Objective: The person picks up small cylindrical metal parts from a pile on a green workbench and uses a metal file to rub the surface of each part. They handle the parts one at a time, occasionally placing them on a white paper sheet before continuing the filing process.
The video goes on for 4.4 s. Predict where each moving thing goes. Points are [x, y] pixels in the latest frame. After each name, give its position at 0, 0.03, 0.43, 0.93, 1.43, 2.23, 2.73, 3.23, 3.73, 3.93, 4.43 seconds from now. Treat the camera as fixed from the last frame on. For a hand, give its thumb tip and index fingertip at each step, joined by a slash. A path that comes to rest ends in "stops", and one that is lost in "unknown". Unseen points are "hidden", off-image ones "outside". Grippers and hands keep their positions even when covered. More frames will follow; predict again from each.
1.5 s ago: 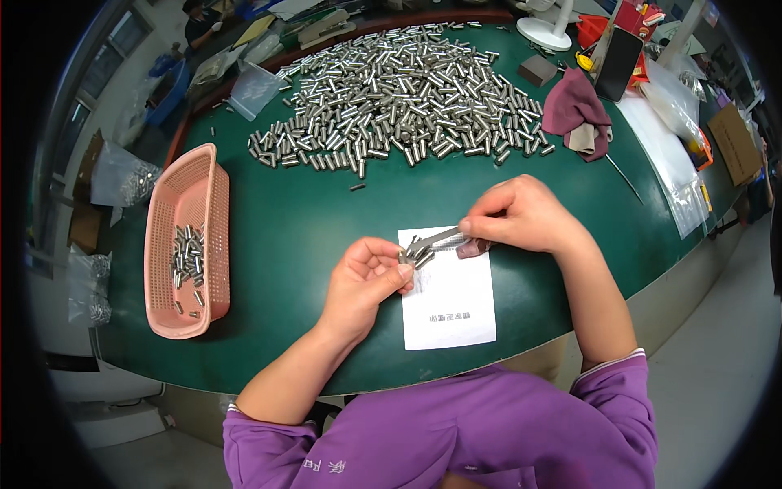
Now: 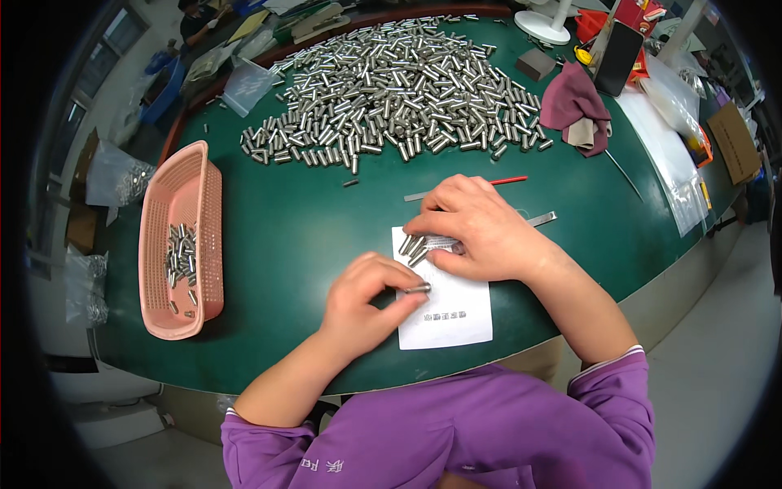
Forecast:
small metal cylinder: [406, 243] [406, 243] [411, 249] [414, 255] [416, 258] [417, 262] [416, 257] [417, 256] [418, 259] [420, 263] [422, 269]
small metal cylinder: [415, 247] [415, 247] [421, 254] [420, 263] stops
left hand: [420, 297]/[411, 287] [424, 302]/[416, 293] [410, 301]/[411, 290] [390, 292]/[401, 227] [387, 290]/[393, 221] [391, 286]/[395, 223] [392, 287]/[396, 223] [392, 285]/[396, 223] [390, 285]/[397, 224] [390, 287]/[400, 226] [392, 288]/[403, 228]
right hand: [440, 253]/[418, 233] [439, 253]/[417, 232] [444, 253]/[428, 237] [446, 255]/[443, 247] [445, 254]/[436, 243] [450, 260]/[425, 262] [443, 250]/[431, 245] [446, 231]/[438, 224] [442, 250]/[435, 245] [443, 252]/[438, 249] [446, 259]/[441, 255]

